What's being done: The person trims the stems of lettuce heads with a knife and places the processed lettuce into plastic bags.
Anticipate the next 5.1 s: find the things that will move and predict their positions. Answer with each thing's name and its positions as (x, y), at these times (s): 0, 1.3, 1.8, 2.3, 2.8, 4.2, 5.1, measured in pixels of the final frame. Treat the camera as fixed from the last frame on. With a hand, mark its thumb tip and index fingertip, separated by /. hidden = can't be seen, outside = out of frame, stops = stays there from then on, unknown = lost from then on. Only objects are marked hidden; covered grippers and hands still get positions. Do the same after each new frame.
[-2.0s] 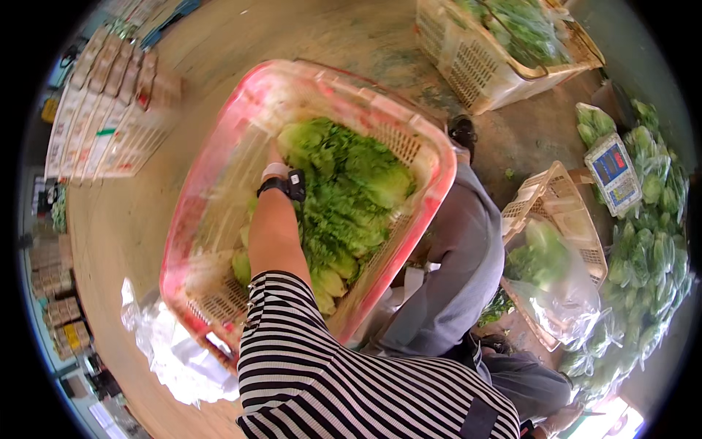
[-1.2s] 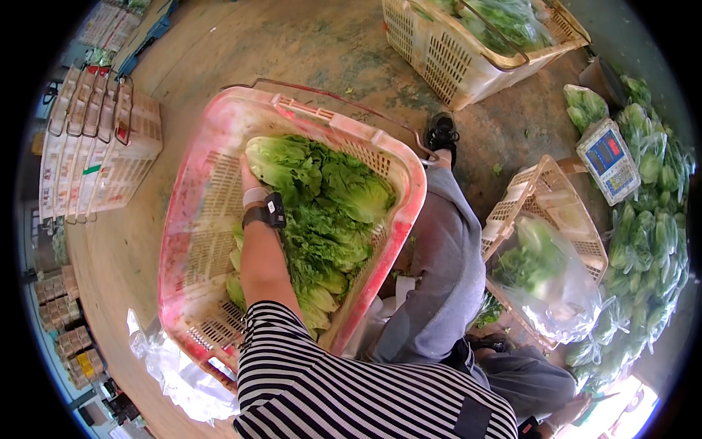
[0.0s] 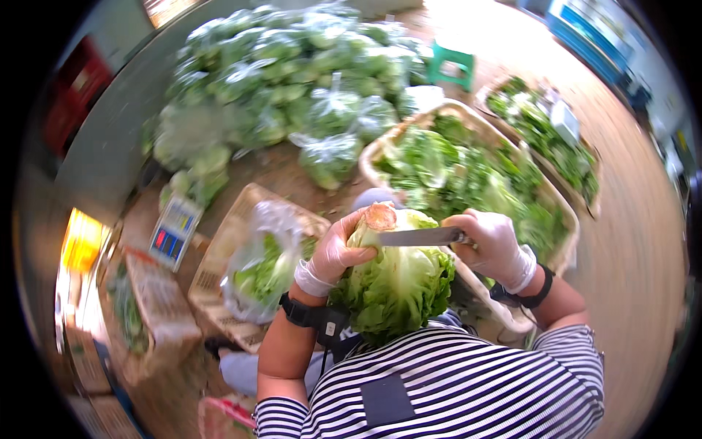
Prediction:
large leafy lettuce head: (395, 274) (464, 273) (442, 243) (430, 236) (432, 241) (439, 244) (402, 199)
knife with wooden handle: (422, 237) (478, 249) (468, 198) (448, 179) (461, 182) (455, 184) (486, 157)
left hand: (377, 255)/(386, 212) (465, 266)/(464, 244) (448, 226)/(435, 198) (425, 219)/(417, 193) (439, 208)/(425, 198) (434, 209)/(429, 194) (338, 170)/(355, 159)
right hand: (458, 241)/(449, 225) (504, 256)/(506, 249) (467, 223)/(472, 214) (448, 209)/(453, 192) (449, 216)/(445, 197) (452, 206)/(459, 206) (459, 192)/(464, 194)

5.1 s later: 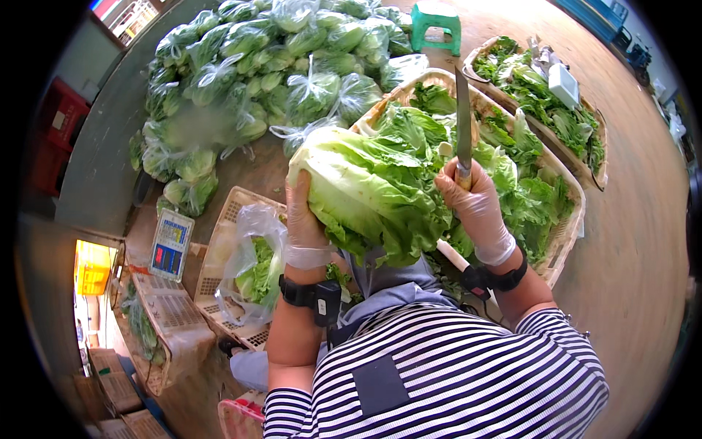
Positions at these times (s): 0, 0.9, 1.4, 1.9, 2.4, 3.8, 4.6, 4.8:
large leafy lettuce head: (371, 195) (356, 221) (371, 235) (344, 216) (359, 211) (293, 233) (262, 274) (248, 270)
knife with wooden handle: (464, 137) (316, 162) (308, 200) (505, 96) (417, 186) (406, 167) stops
left hand: (297, 173)/(319, 154) (325, 213)/(314, 183) (344, 225)/(333, 189) (308, 231)/(289, 206) (376, 270)/(366, 247) (238, 304)/(210, 309) (198, 344)/(203, 306) (192, 341)/(205, 306)
right hand: (434, 181)/(441, 182) (364, 156)/(363, 147) (347, 205)/(335, 176) (487, 138)/(486, 135) (401, 211)/(400, 198) (328, 204)/(307, 215) (253, 256)/(248, 252) (239, 235)/(239, 233)

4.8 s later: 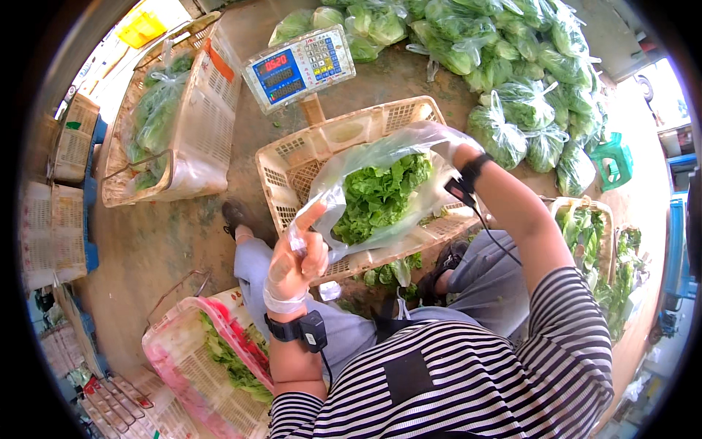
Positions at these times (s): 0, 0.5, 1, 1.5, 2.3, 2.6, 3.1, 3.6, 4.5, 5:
clear plastic bag: (378, 192) (395, 197) (374, 192) stops
small lettuce piece: hidden hidden hidden hidden hidden hidden hidden hidden (231, 345) (205, 367)
green lettuce head: hidden hidden hidden hidden hidden hidden hidden (227, 300) (223, 318) (225, 312)
left hand: (284, 258)/(323, 202) (324, 261)/(365, 225) (234, 357)/(229, 334) (285, 392)/(287, 390) (322, 380)/(323, 376) (299, 357)/(290, 349) (317, 360)/(310, 347) (253, 289)/(247, 274) (230, 347)/(230, 344) (186, 381)/(194, 375)
right hand: (404, 148)/(394, 139) (398, 206)/(393, 183) (535, 240)/(542, 222) (541, 196)/(541, 188) unknown

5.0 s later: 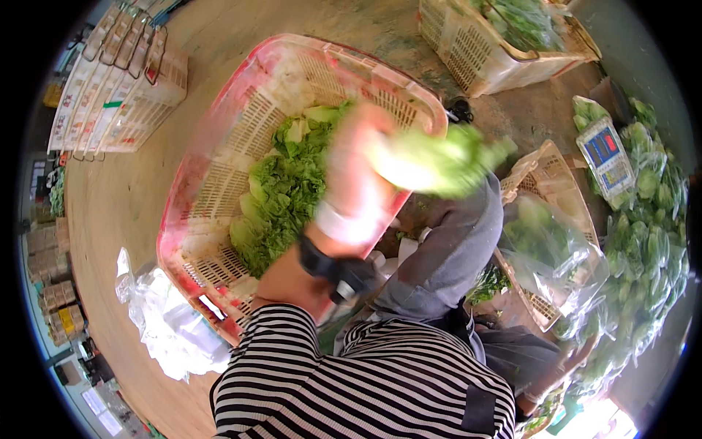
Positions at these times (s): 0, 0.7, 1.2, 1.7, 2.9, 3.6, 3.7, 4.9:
pale green lettuce head: hidden hidden hidden hidden (332, 162) (513, 263) (548, 327) (538, 408)
green lettuce head: (368, 136) (363, 134) (302, 144) (302, 147) hidden hidden hidden hidden
left hand: (368, 122)/(387, 135) (393, 159)/(404, 144) (294, 165)/(280, 147) (395, 164)/(396, 157) (318, 185)/(342, 157) (508, 254)/(515, 200) (562, 322)/(571, 290) (525, 416)/(548, 412)
right hand: (568, 341)/(593, 331) (570, 405)/(583, 408) (579, 368)/(586, 366) (573, 367)/(573, 364) (567, 371)/(567, 365) (555, 377)/(589, 365) (551, 366)/(600, 366) outside/(517, 438)

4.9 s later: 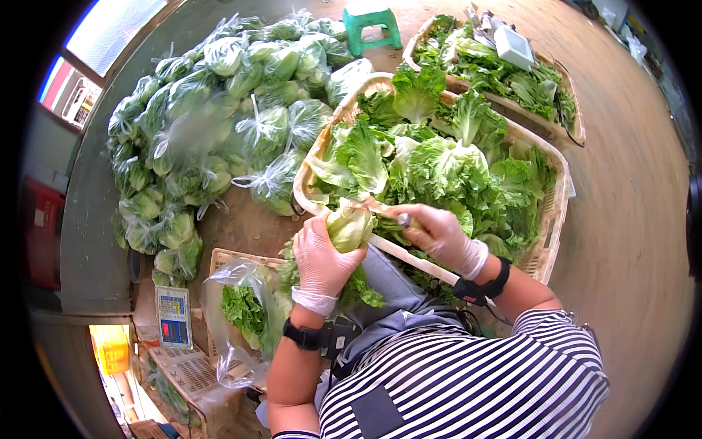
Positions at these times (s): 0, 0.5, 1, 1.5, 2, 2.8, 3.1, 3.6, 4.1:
knife with wooden handle: (384, 214) (380, 223) (388, 221) (376, 189) (401, 220) (375, 214) (408, 154) (358, 200) (358, 200)
pale green lettuce head: (335, 252) (333, 254) (340, 262) (331, 261) (354, 259) (295, 290) (279, 303) (295, 347) (278, 370)
left hand: (360, 245)/(329, 215) (367, 243)/(337, 215) (382, 257)/(353, 226) (335, 288)/(330, 272) (283, 254)/(221, 190) (273, 323)/(279, 294) (257, 340)/(262, 315) (249, 368)/(252, 346) (280, 382)/(264, 368)
right hand: (404, 231)/(396, 212) (403, 243)/(400, 223) (389, 224)/(396, 222) (369, 231)/(373, 216) (390, 214)/(378, 210) (342, 246)/(351, 237) (408, 166)/(419, 154) (273, 337)/(251, 314) (332, 233)/(301, 200)

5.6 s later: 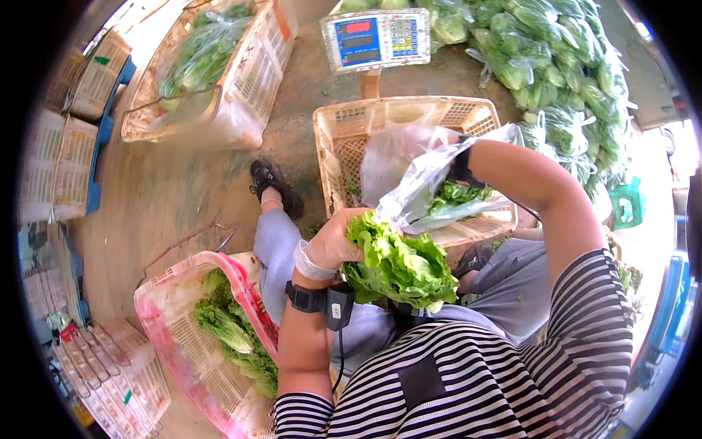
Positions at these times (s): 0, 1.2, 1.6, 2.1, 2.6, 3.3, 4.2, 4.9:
clear plastic bag: (428, 181) (465, 193) stops
pale green lettuce head: (397, 263) (388, 218) (403, 183) (394, 186) (394, 186) (384, 179) (576, 254) (611, 264)
long romaine lettuce head: hidden (478, 178) (546, 228) (619, 242) (615, 236) (615, 258) (636, 287) hidden
left hand: (380, 261)/(395, 228) (330, 193)/(343, 171) (370, 167)/(375, 165) (343, 162)/(330, 159) (328, 172)/(318, 165) (408, 208)/(422, 175) (551, 305)/(574, 303) (396, 259)/(378, 223)
right hand: (400, 170)/(392, 166) (511, 177)/(510, 158) (587, 231)/(586, 222) (622, 299)/(623, 289) (608, 284)/(611, 278) (616, 303)/(611, 299) (590, 290)/(576, 277) (599, 287)/(621, 275)

